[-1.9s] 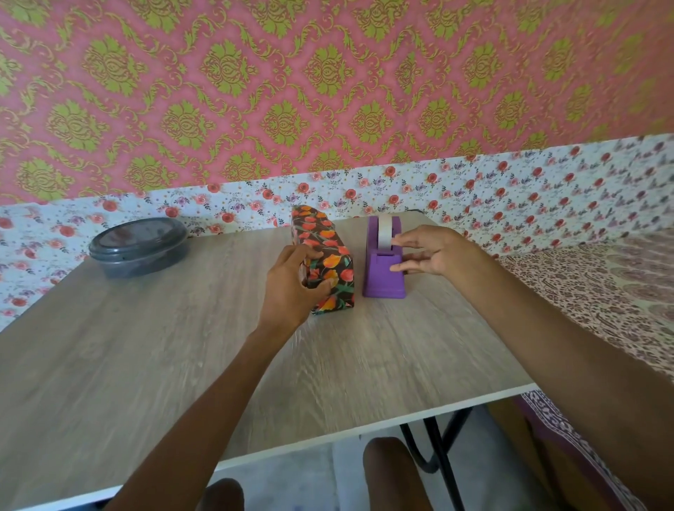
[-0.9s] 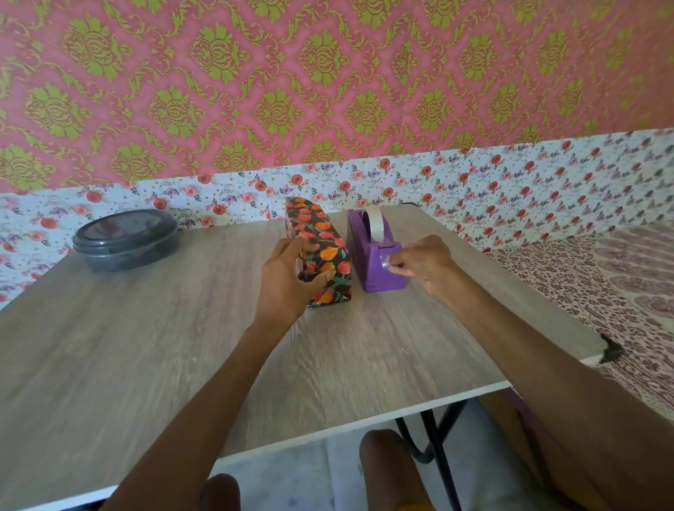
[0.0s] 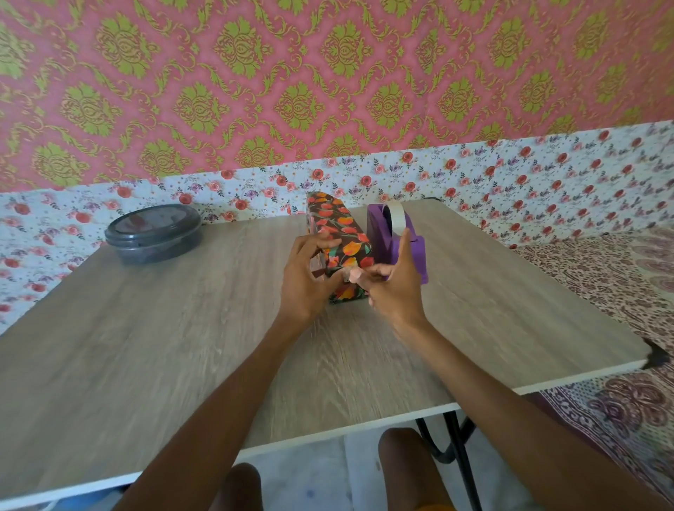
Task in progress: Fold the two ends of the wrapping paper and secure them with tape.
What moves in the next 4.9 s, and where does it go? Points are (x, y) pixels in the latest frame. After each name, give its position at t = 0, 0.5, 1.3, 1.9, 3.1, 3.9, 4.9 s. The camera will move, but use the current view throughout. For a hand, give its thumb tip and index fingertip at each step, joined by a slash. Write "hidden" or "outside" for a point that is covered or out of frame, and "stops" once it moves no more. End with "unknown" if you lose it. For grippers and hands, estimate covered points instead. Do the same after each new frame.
box wrapped in tulip-print paper: (341, 245) (339, 245) (339, 243) (341, 244) (301, 262) (289, 209) (281, 201)
left hand: (348, 268)/(334, 243) (348, 269)/(334, 243) (353, 252)/(337, 245) (355, 264)/(336, 243) (287, 257)/(274, 270) (299, 234)/(235, 211) (245, 140)/(229, 118)
right hand: (348, 269)/(408, 229) (350, 262)/(406, 228) (353, 263)/(372, 274) (354, 292)/(364, 272) (343, 254)/(346, 256) (306, 198)/(317, 190) (296, 233)/(298, 172)

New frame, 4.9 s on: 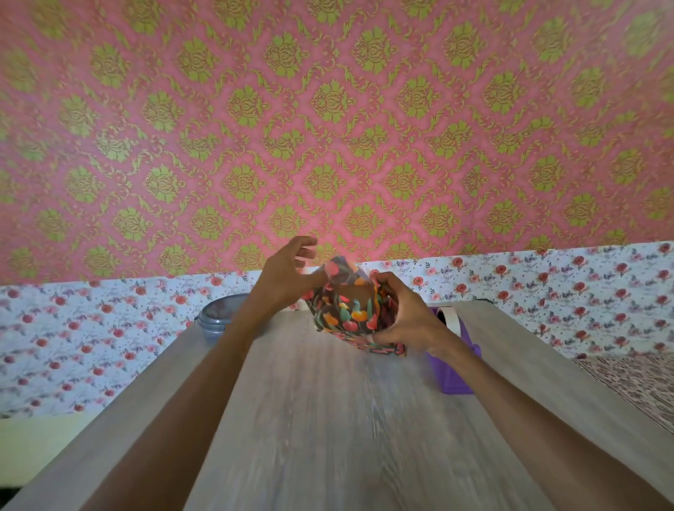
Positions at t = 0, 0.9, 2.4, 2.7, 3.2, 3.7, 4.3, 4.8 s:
box wrapped in tulip-print paper: (355, 310) (359, 322) (361, 318) (368, 311) (364, 313) (364, 313) (368, 304) (373, 308)
left hand: (333, 265)/(322, 246) (329, 306)/(338, 282) (326, 345)/(340, 332) (357, 336)/(318, 270) (363, 317)/(338, 298) (354, 309)/(341, 294) (345, 294)/(338, 284) (349, 295)/(348, 279)
right hand: (365, 338)/(368, 286) (382, 354)/(370, 305) (375, 351)/(371, 300) (386, 341)/(382, 297) (374, 322)/(377, 304) (374, 312)/(380, 302) (365, 329)/(381, 285) (365, 331)/(385, 286)

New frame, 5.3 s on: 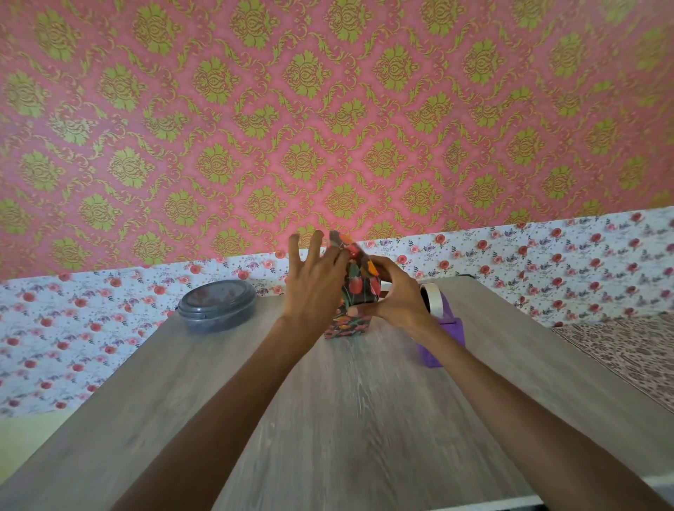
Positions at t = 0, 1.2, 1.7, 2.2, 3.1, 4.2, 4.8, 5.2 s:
left hand: (321, 285)/(332, 258) (320, 265)/(320, 265) (327, 264)/(326, 271) (330, 265)/(330, 268) (330, 268)/(334, 265) (335, 260)/(334, 261) (342, 267)/(344, 264) (340, 278)/(342, 265)
right hand: (346, 313)/(365, 263) (378, 270)/(369, 283) (379, 264)/(387, 283) (373, 261)/(376, 266) (370, 260)/(373, 271) (369, 262)/(370, 267) (383, 256)/(370, 264) (383, 266)/(384, 276)

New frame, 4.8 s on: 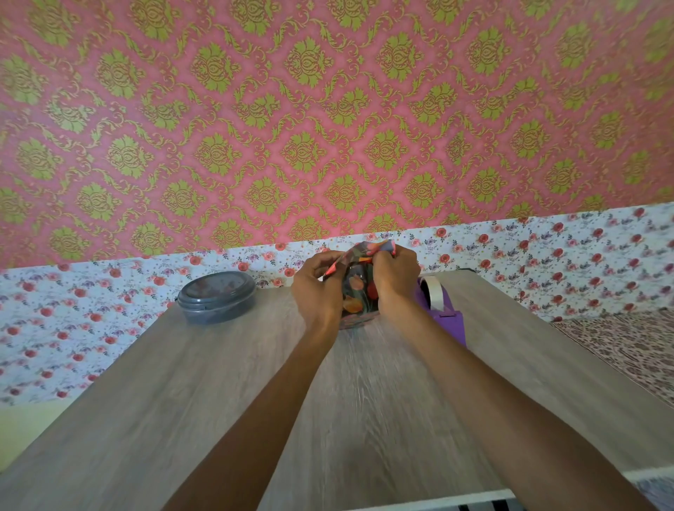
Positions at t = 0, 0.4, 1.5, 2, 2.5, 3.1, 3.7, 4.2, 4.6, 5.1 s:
box wrapped in tulip-print paper: (357, 284) (362, 286) (365, 290) (358, 284) (354, 285) (358, 282) (362, 280) (364, 280) (370, 284) (381, 294)
left hand: (343, 258)/(345, 256) (340, 269)/(343, 257) (363, 268)/(357, 261) (349, 254)/(345, 254) (338, 270)/(329, 261) (334, 261)/(331, 260) (341, 258)/(338, 259) (349, 261)/(344, 257) (344, 265)/(342, 258) (352, 281)/(351, 268)
right hand: (384, 248)/(371, 256) (384, 258)/(385, 268) (380, 261)/(375, 254) (361, 264)/(366, 257) (372, 258)/(388, 275) (367, 248)/(391, 267) (367, 255)/(386, 270) (376, 251)/(389, 267) (420, 248)/(409, 253) (445, 309)/(449, 313)

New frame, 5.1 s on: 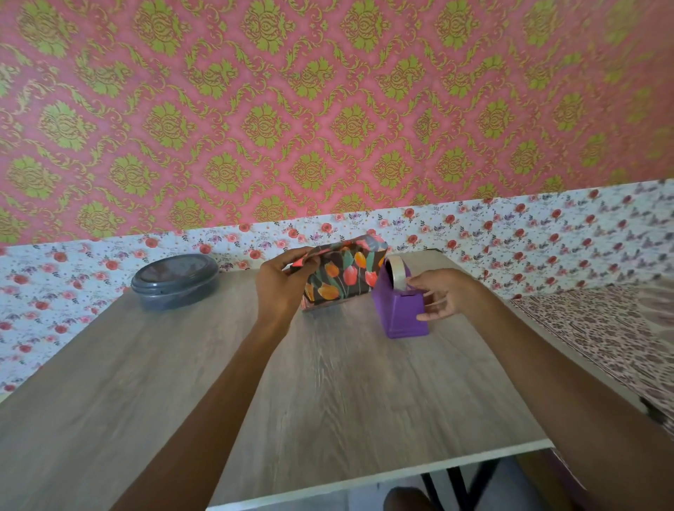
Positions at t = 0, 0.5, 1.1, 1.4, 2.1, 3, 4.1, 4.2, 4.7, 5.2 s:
box wrapped in tulip-print paper: (341, 274) (340, 277) (339, 278) (340, 277) (346, 275) (342, 272) (324, 270) (323, 269) stops
left hand: (311, 261)/(310, 248) (312, 266)/(313, 252) (313, 265)/(313, 251) (312, 265)/(313, 251) (319, 262)/(319, 248) (316, 257)/(317, 246) (311, 245)/(315, 242) (309, 242)/(314, 241) (312, 247)/(315, 239) (310, 237)/(308, 251)
right hand: (406, 288)/(410, 292) (399, 281)/(404, 281) (411, 298)/(411, 296) (405, 307)/(410, 302) (419, 298)/(416, 303) (398, 291)/(394, 288) (329, 253)/(399, 216) (328, 254)/(395, 220) (340, 250)/(350, 242) (335, 246)/(393, 220)

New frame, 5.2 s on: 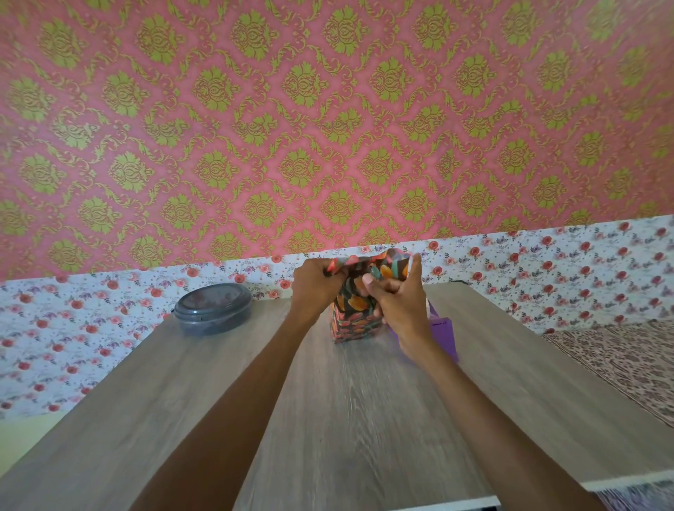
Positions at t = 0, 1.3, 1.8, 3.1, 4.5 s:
right hand: (368, 279)/(421, 254) (370, 270)/(398, 245) (367, 274)/(390, 245) (366, 271)/(418, 245) (358, 279)/(401, 275)

